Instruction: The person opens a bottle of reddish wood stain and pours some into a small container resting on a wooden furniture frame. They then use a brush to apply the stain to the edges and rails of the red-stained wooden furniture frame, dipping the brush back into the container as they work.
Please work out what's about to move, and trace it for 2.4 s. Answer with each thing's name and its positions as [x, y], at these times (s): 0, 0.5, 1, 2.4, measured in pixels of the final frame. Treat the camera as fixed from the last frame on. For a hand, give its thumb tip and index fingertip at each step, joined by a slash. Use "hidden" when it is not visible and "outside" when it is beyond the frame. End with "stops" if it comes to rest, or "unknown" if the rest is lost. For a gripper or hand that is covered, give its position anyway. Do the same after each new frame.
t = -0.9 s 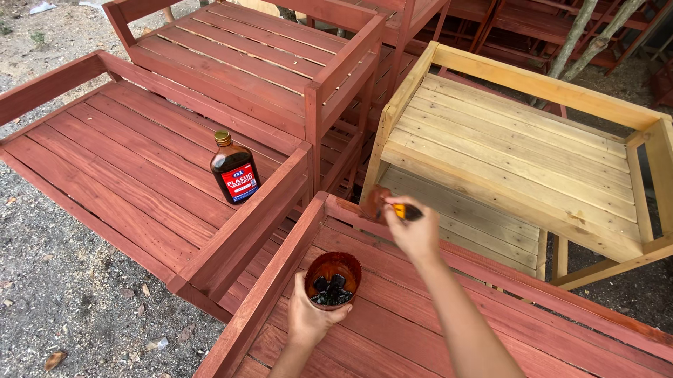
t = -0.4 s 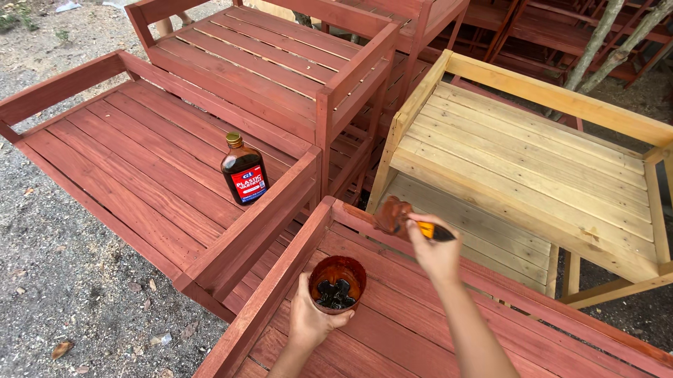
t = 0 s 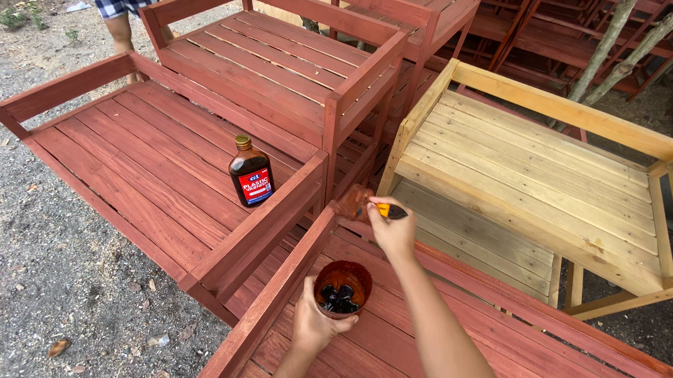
paintbrush with orange and black handle: [373, 207] [361, 201] [369, 199] [382, 218]
right hand: [371, 207]/[370, 203] [360, 197]/[362, 192] [367, 204]/[371, 194] [377, 221]/[377, 209]

